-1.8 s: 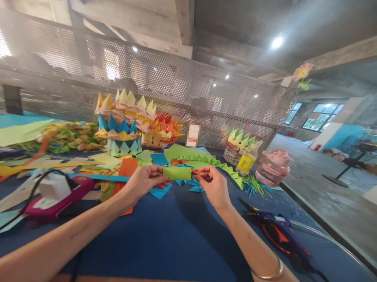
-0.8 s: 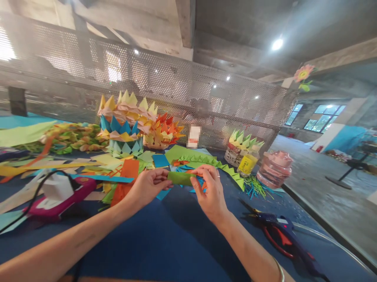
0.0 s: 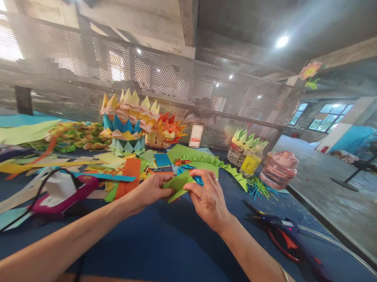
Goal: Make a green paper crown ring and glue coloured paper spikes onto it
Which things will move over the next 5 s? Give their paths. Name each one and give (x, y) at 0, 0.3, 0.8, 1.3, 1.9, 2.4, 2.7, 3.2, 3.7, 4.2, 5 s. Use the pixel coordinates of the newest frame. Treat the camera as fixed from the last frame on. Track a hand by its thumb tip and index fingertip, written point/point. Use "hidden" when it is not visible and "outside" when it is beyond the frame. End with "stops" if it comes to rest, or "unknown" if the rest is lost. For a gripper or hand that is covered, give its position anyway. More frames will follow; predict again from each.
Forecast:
green folded paper piece: (178, 185) (178, 177) (179, 179) (180, 180) (168, 163) (170, 166) (173, 170) (181, 178) stops
left hand: (182, 191)/(184, 186) (181, 187)/(182, 180) (184, 195)/(189, 181) (184, 197)/(189, 183) (173, 176)/(172, 165) (175, 180)/(175, 169) (177, 185)/(178, 173) (185, 191)/(184, 184) (184, 196)/(184, 193) (185, 191)/(179, 196) (185, 192)/(179, 195)
right hand: (190, 186)/(182, 188) (181, 193)/(178, 193) (181, 189)/(185, 190) (181, 190)/(186, 192) (213, 166)/(212, 168) (194, 178)/(194, 181) (190, 183)/(185, 178) (180, 188)/(183, 184) (183, 185)/(182, 184) (184, 186)/(182, 183) (182, 187)/(182, 188)

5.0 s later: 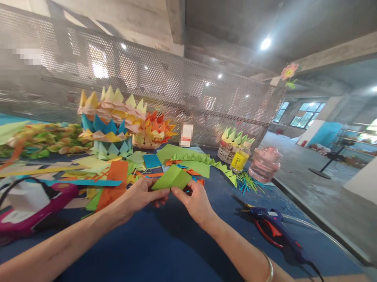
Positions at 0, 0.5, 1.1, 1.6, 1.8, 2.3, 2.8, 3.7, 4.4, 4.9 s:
left hand: (175, 192)/(168, 195) (174, 191)/(167, 198) (172, 192)/(165, 198) (174, 190)/(164, 199) (173, 188)/(163, 195) (172, 186)/(162, 196) (163, 186)/(172, 172) (171, 187)/(173, 186) (171, 185)/(163, 187) (169, 185)/(162, 187)
right hand: (172, 187)/(172, 188) (172, 186)/(172, 189) (173, 186)/(173, 188) (175, 186)/(175, 195) (174, 185)/(181, 194) (177, 184)/(179, 194) (181, 183)/(183, 191) (176, 183)/(179, 192) (169, 190)/(174, 197) (167, 191)/(174, 199)

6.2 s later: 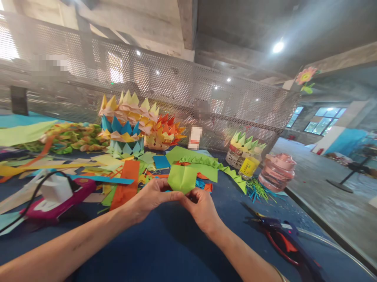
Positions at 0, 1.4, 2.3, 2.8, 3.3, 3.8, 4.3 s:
green folded paper piece: (182, 179) (177, 184) (178, 188) (178, 189) (178, 187) (176, 179) (173, 172)
red and yellow handled scissors: (279, 244) (279, 244) (279, 244) (279, 244) (277, 234) (258, 241) hidden
dark blue hot glue gun: (289, 237) (289, 237) (295, 240) (316, 229) (293, 229) stops
left hand: (185, 192)/(187, 189) (180, 179)/(177, 183) unknown
right hand: (175, 196)/(182, 203) (178, 197)/(174, 195) (301, 252)/(302, 243) (319, 238)/(322, 240) (289, 236)/(285, 229) (243, 234)/(240, 213) unknown

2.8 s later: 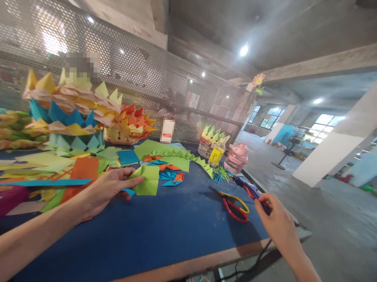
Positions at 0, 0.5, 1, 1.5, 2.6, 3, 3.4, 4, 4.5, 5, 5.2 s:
green folded paper piece: (146, 180) (146, 178) (143, 171) (139, 163) (140, 167) (141, 167) (141, 168) (142, 170) (144, 175) (144, 176) (145, 179)
red and yellow handled scissors: (234, 205) (229, 202) (213, 209) hidden (154, 209) (154, 209) (154, 209) (150, 213) stops
dark blue hot glue gun: (252, 193) (238, 195) stops
left hand: (149, 178)/(146, 179) (150, 177)/(147, 177) (146, 170)/(147, 169) (137, 163)/(139, 162) (141, 166)/(141, 166) (142, 166)/(143, 166) (142, 166)/(144, 166) (144, 169)/(146, 170) (146, 173)/(149, 174) (147, 174)/(149, 179) (148, 176)/(153, 179)
right hand: (256, 200)/(258, 201) (240, 203)/(238, 199) (206, 208)/(206, 193) unknown

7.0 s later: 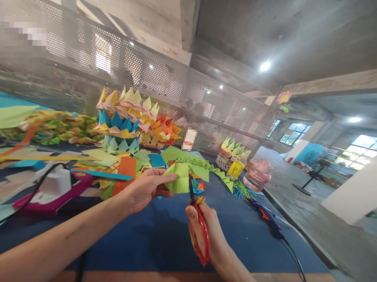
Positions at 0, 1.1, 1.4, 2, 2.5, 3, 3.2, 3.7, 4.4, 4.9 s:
green folded paper piece: (178, 177) (186, 223) (184, 217) (176, 179) (177, 183) (178, 182) (178, 182) (179, 179) (178, 180) (181, 178)
thin green paper offcut: hidden (178, 177) (146, 173) hidden hidden hidden hidden hidden hidden hidden
left hand: (180, 177)/(180, 178) (190, 217)/(193, 223) (189, 213)/(191, 218) (180, 175)/(178, 180) (181, 181)/(180, 182) (183, 189)/(183, 185) (184, 189)/(184, 186) (185, 185)/(184, 182) (184, 185)/(184, 183) (186, 187)/(180, 192)
right hand: (187, 205)/(188, 218) (178, 169)/(177, 173) (146, 166)/(148, 165) (190, 184)/(184, 177) (183, 190)/(177, 192) (181, 188)/(184, 186) (182, 187)/(184, 186) (181, 186)/(188, 178) (182, 185)/(185, 187) (185, 183)/(191, 183)

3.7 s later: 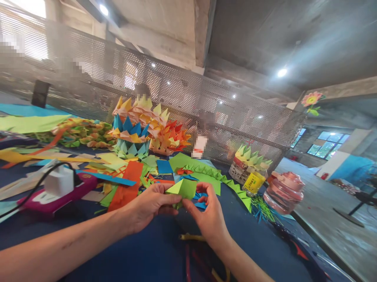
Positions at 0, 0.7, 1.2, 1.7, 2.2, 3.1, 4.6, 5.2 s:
left hand: (188, 197)/(189, 193) (188, 197)/(188, 194) (190, 200)/(183, 206) (186, 192)/(180, 198) (181, 187)/(175, 188) (188, 192)/(185, 190) (190, 200)/(188, 200) (189, 200)/(176, 207)
right hand: (185, 198)/(193, 188) (186, 197)/(190, 200) (189, 194)/(197, 195) (190, 194)/(196, 184) (195, 200)/(183, 189) (188, 203)/(182, 199) (188, 197)/(193, 204) (186, 197)/(192, 204)

